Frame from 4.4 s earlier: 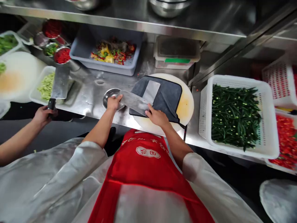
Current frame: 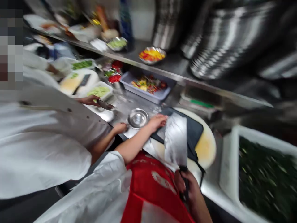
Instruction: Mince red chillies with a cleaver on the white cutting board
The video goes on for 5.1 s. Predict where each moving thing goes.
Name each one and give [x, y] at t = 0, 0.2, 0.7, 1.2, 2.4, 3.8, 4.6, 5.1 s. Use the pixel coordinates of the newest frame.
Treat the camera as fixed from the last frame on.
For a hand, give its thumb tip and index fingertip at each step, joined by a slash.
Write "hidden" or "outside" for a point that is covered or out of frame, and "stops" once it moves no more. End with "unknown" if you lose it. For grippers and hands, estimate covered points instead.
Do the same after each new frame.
black-handled steel cleaver: [176, 142] [182, 142] [182, 144] [175, 135] [176, 132] [167, 139] [191, 143] [166, 147]
left hand: [168, 116]/[164, 119] [166, 118]/[162, 121] [151, 114]/[146, 118] [167, 113]/[165, 115] [166, 115]/[162, 115] [104, 213]/[120, 202] [156, 126]/[154, 121] [157, 122]/[156, 124]
right hand: [180, 173]/[184, 185] [185, 173]/[187, 184] [185, 179]/[185, 188] [184, 174]/[184, 184] [185, 172]/[186, 180] [173, 166]/[175, 154] [186, 169]/[195, 163] [163, 171]/[169, 163]

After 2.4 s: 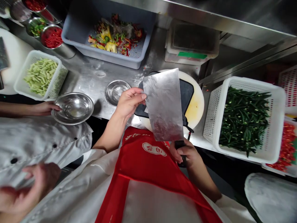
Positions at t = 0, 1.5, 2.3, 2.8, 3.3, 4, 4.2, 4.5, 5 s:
black-handled steel cleaver: [164, 108] [156, 116] [181, 112] [156, 122] [155, 126] [157, 112] [154, 124] [154, 126] [162, 115]
left hand: [148, 94]/[142, 93] [111, 198]/[123, 184] [141, 103]/[137, 97] [141, 99]/[140, 100] [146, 106]/[140, 112] [144, 104]/[137, 111] [144, 104]/[138, 110] [145, 105]/[139, 112] [123, 98]/[122, 93]
right hand: [178, 152]/[179, 158] [166, 140]/[165, 127] [177, 139]/[185, 129] [156, 146]/[161, 136] [158, 144]/[164, 134] [158, 143]/[164, 131] [157, 141]/[162, 130] [157, 142]/[162, 131] [165, 144]/[170, 133]

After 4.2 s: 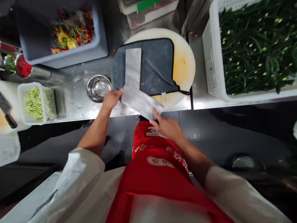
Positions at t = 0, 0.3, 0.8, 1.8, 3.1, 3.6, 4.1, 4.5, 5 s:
black-handled steel cleaver: [142, 103] [143, 105] [142, 89] [154, 94] [141, 110] [138, 86] [138, 100] [135, 82] [139, 108]
left hand: [122, 86]/[119, 96] [124, 88]/[121, 97] [107, 92]/[105, 87] [129, 70]/[133, 68] [121, 84]/[119, 94] [119, 82]/[118, 92] [120, 78]/[116, 89] [119, 78]/[116, 88] [122, 81]/[115, 91]
right hand: [150, 119]/[154, 106] [150, 120]/[153, 107] [154, 118]/[159, 105] [158, 126]/[164, 115] [148, 117]/[154, 106] [148, 113]/[152, 101] [146, 114]/[150, 102] [145, 112]/[152, 100] [143, 116]/[148, 105]

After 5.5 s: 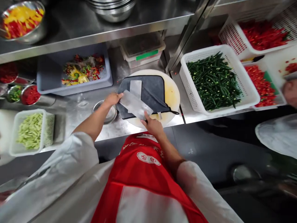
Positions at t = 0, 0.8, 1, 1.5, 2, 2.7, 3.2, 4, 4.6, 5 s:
black-handled steel cleaver: [136, 105] [140, 127] [135, 107] [142, 130] [141, 104] [141, 113] [141, 112] [142, 111] [145, 109] [145, 108]
right hand: [145, 130]/[150, 119] [145, 135]/[149, 125] [143, 133]/[147, 122] [146, 137]/[149, 127] [149, 130]/[144, 130] [153, 139]/[155, 150] [154, 138]/[157, 150] [156, 138]/[158, 151] [151, 134]/[156, 148] [148, 133]/[145, 131]

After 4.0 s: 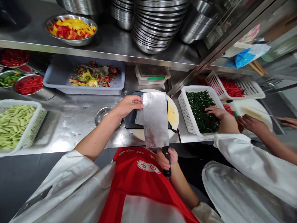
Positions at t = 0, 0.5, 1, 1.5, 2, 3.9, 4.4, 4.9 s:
black-handled steel cleaver: [156, 121] [156, 121] [155, 119] [154, 118] [154, 117] [160, 117] [161, 115] [164, 119]
left hand: [146, 108]/[142, 104] [145, 100]/[141, 104] [147, 103]/[141, 103] [148, 103]/[143, 102] unknown
right hand: [168, 149]/[169, 162] [160, 145]/[163, 160] [157, 144]/[152, 142] [162, 141]/[159, 143] [162, 140]/[161, 144] [161, 141]/[165, 147] [158, 137]/[163, 144] [164, 138]/[165, 145]

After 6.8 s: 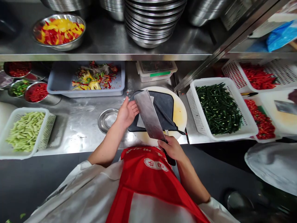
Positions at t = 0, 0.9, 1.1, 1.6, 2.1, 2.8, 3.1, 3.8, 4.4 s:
black-handled steel cleaver: [150, 116] [153, 117] [157, 115] [169, 119] [180, 145] [166, 112] [165, 115] [165, 125] [165, 125]
grey and brown whetstone: [142, 118] [142, 118] [142, 118] [142, 118] [142, 118] [146, 111] [141, 107] stops
left hand: [129, 94]/[138, 101] [125, 98]/[135, 104] [120, 101]/[130, 106] [129, 115]/[129, 116] [133, 115]/[129, 110] [150, 127]/[144, 114] [140, 117]/[140, 110] [139, 116]/[136, 112] [148, 112]/[146, 102]
right hand: [158, 141]/[161, 147] [159, 139]/[161, 145] [160, 137]/[162, 142] [170, 129]/[170, 135] [186, 158]/[188, 168] [158, 136]/[164, 125] [158, 138]/[163, 127] [161, 153]/[164, 141] [160, 153]/[163, 141]

